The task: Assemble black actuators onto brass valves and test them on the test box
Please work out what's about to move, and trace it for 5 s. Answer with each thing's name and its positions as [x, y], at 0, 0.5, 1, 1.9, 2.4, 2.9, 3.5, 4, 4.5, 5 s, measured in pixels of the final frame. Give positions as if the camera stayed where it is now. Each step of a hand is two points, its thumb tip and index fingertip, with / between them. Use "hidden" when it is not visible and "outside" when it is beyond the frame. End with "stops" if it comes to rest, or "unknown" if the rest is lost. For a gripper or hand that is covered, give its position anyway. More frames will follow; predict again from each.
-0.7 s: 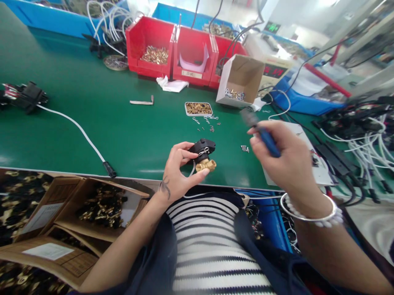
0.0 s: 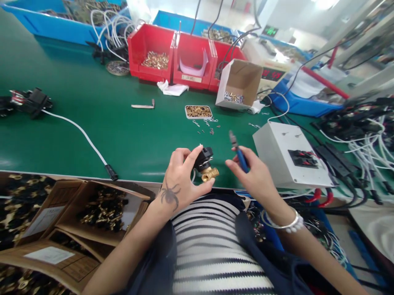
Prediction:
black actuator with brass valve: [205, 163] [248, 179] [267, 186] [244, 184] [231, 176] [210, 167] stops
blue-handled cutting pliers: [238, 152] [236, 153] [229, 157] [229, 157] hidden hidden hidden [233, 167] hidden [238, 157]
left hand: [208, 180]/[201, 148] [253, 208]/[252, 148] [261, 211]/[269, 158] [259, 220]/[235, 163] [241, 202]/[221, 156] [217, 183]/[206, 153] stops
right hand: [223, 162]/[227, 152] [289, 147]/[234, 132] [259, 155]/[249, 135] unknown

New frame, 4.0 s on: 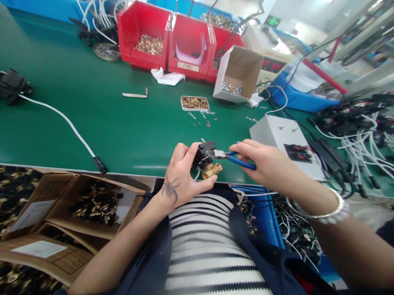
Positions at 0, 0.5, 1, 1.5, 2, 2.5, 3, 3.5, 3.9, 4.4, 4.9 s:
black actuator with brass valve: [207, 159] [207, 158] [207, 159] [212, 161] [215, 164] [210, 158] [209, 156] stops
blue-handled cutting pliers: [230, 157] [370, 127] [238, 145] [223, 150] [227, 165] [235, 159] [242, 154] [263, 147] [315, 124] [226, 156] [339, 120]
left hand: [212, 175]/[204, 145] [213, 175]/[204, 145] [213, 175]/[205, 146] [218, 176]/[211, 146] [222, 177]/[215, 148] [215, 175]/[209, 157] [212, 173]/[204, 158] [215, 173]/[203, 142] stops
right hand: [246, 152]/[236, 148] [276, 132]/[273, 118] [244, 148]/[238, 144] [222, 156]/[220, 148] [223, 164]/[218, 161] unknown

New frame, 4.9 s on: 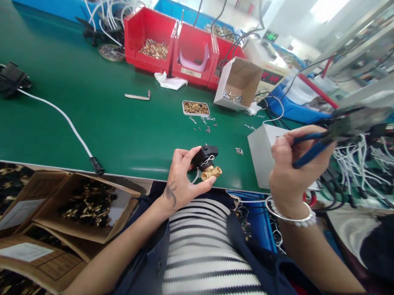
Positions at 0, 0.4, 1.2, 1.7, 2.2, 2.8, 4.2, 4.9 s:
black actuator with brass valve: [207, 161] [208, 163] [238, 194] [254, 203] [266, 207] [235, 199] [254, 224] [203, 163]
blue-handled cutting pliers: [329, 135] [225, 162] [242, 158] stops
left hand: [212, 178]/[202, 149] [213, 179]/[203, 149] [252, 208]/[280, 165] [262, 228]/[274, 191] [277, 226]/[277, 189] [275, 241]/[271, 161] [243, 223]/[279, 184] [195, 175]/[202, 150]
right hand: [259, 146]/[259, 142] [234, 161]/[230, 157] [244, 184]/[249, 180] unknown

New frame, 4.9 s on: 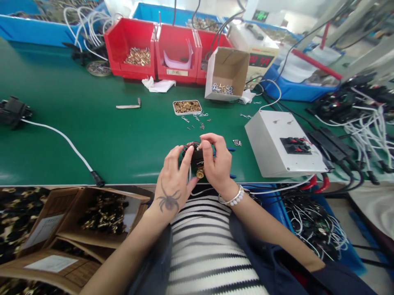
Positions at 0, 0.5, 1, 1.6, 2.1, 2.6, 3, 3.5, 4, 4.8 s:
black actuator with brass valve: [197, 161] [193, 155] [217, 171] [201, 160] [190, 157] [201, 158] stops
blue-handled cutting pliers: [227, 161] [227, 161] hidden hidden [221, 161] [226, 153] [234, 142] [280, 127] [222, 151] [258, 126]
left hand: [193, 173]/[194, 147] [197, 170]/[186, 141] [223, 195]/[203, 146] [212, 180]/[192, 148] [201, 171]/[180, 144] [209, 173]/[194, 145] stops
right hand: [205, 142]/[199, 138] [216, 134]/[206, 130] [260, 142]/[211, 136] [227, 129]/[202, 129] [217, 170]/[214, 155] unknown

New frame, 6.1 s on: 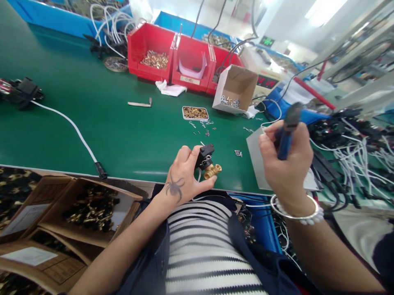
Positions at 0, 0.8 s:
blue-handled cutting pliers: [288, 131] [226, 165]
right hand: [248, 146]/[245, 141] [220, 163]/[216, 162]

